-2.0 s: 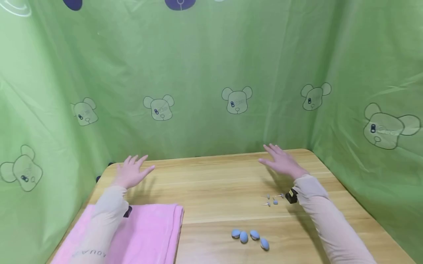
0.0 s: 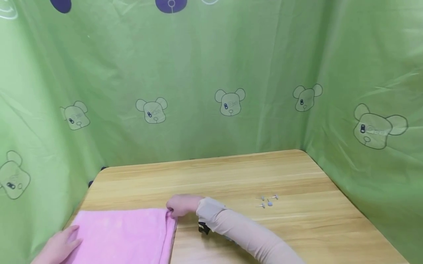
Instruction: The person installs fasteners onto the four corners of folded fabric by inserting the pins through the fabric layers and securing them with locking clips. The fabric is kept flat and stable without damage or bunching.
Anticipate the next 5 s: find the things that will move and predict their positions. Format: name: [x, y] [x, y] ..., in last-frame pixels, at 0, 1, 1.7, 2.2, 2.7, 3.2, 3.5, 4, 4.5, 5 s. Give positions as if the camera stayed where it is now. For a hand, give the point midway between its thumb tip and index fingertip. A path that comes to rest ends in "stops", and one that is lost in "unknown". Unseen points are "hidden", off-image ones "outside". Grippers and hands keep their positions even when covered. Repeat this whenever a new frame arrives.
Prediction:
folded pink fabric: [120, 240] [147, 225] [177, 206] [196, 199] [202, 197] [200, 197] stops
left hand: [93, 230] [125, 207] [155, 193] [173, 188] [175, 184] [186, 173] [210, 180] [239, 205] [243, 210] [243, 206]
right hand: [184, 214] [206, 194] [229, 180] [245, 174] [250, 171] [265, 162] [271, 179] [273, 203] [272, 205] [271, 207]

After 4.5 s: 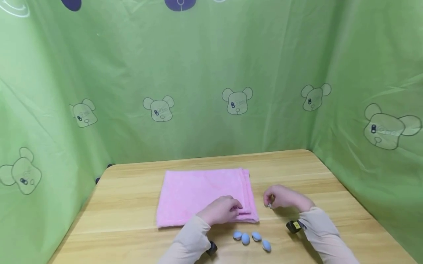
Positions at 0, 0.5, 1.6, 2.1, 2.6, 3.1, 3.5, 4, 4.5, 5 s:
small blue-headed pin: [270, 206] [267, 207] [238, 192] [236, 193] [231, 188] hidden hidden hidden hidden hidden
left hand: [250, 210] [250, 205] [239, 185] [239, 185] [240, 186] [241, 187] [240, 187] [234, 186] [238, 200] [248, 230]
right hand: [279, 205] [278, 207] [247, 192] [244, 192] [240, 183] stops

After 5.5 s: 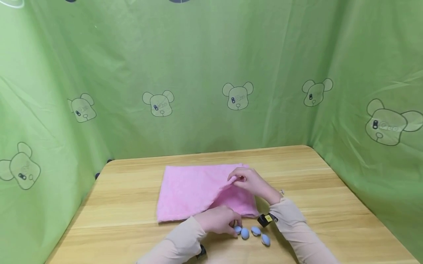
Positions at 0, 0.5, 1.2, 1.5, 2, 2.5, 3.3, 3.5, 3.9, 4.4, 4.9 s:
blue oval locking clip: [237, 230] [236, 231] [226, 195] [221, 177] [222, 169] [221, 171] [224, 172] [224, 172] [225, 172] [226, 174] [228, 175]
left hand: [248, 231] [247, 232] [238, 197] [234, 179] [233, 170] [233, 172] [235, 172] [235, 172] [236, 173] stops

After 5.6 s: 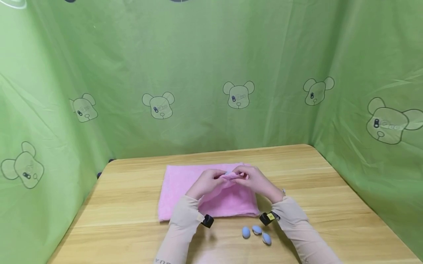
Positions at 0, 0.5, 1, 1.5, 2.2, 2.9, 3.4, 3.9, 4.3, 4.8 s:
small blue-headed pin: hidden [225, 176] [206, 169] [204, 174] stops
small blue-headed pin: hidden hidden [270, 191] [270, 191] [270, 191] [270, 191] [270, 192] [270, 193] [267, 188] [259, 182]
left hand: [240, 177] [231, 174] [208, 175] [205, 177] [204, 163] [251, 197] [258, 212] [258, 206] [254, 192] [242, 178]
right hand: [242, 178] [245, 171] [260, 160] [263, 158] [275, 157] [278, 184] [279, 193] [278, 194] [274, 187] [267, 182]

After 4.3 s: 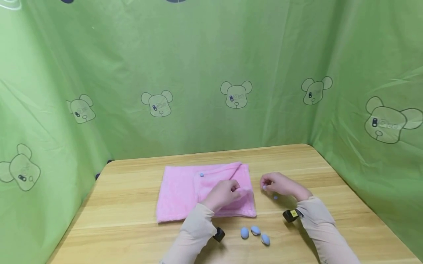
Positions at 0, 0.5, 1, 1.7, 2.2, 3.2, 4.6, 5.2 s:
small blue-headed pin: [264, 188] [257, 183] [244, 184] [236, 184] [233, 182] hidden hidden hidden
blue oval locking clip: [245, 232] [245, 232] [245, 232] [245, 232] [245, 232] [245, 232] [245, 234] [240, 219]
left hand: [251, 192] [240, 178] [237, 174] [239, 174] [239, 174] [243, 179] [257, 237] [253, 223]
right hand: [273, 187] [265, 183] [251, 182] [244, 183] [242, 179] stops

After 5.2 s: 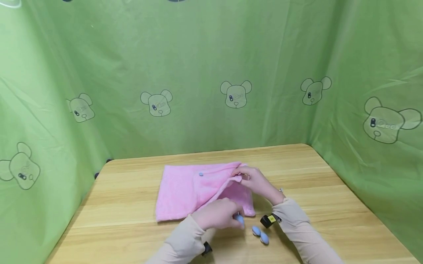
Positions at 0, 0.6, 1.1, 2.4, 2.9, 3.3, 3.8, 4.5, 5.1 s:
small blue-headed pin: hidden hidden hidden hidden hidden hidden hidden [228, 176] [207, 168]
blue oval locking clip: [239, 219] [224, 178] [222, 166] hidden hidden hidden [229, 172] hidden hidden
left hand: [252, 222] [237, 178] [235, 165] [240, 168] [240, 170] [242, 171] [244, 178] [234, 172] [215, 170]
right hand: [242, 178] [241, 178] [241, 178] [241, 178] [242, 178] [242, 178] [243, 177] [247, 169] [260, 161]

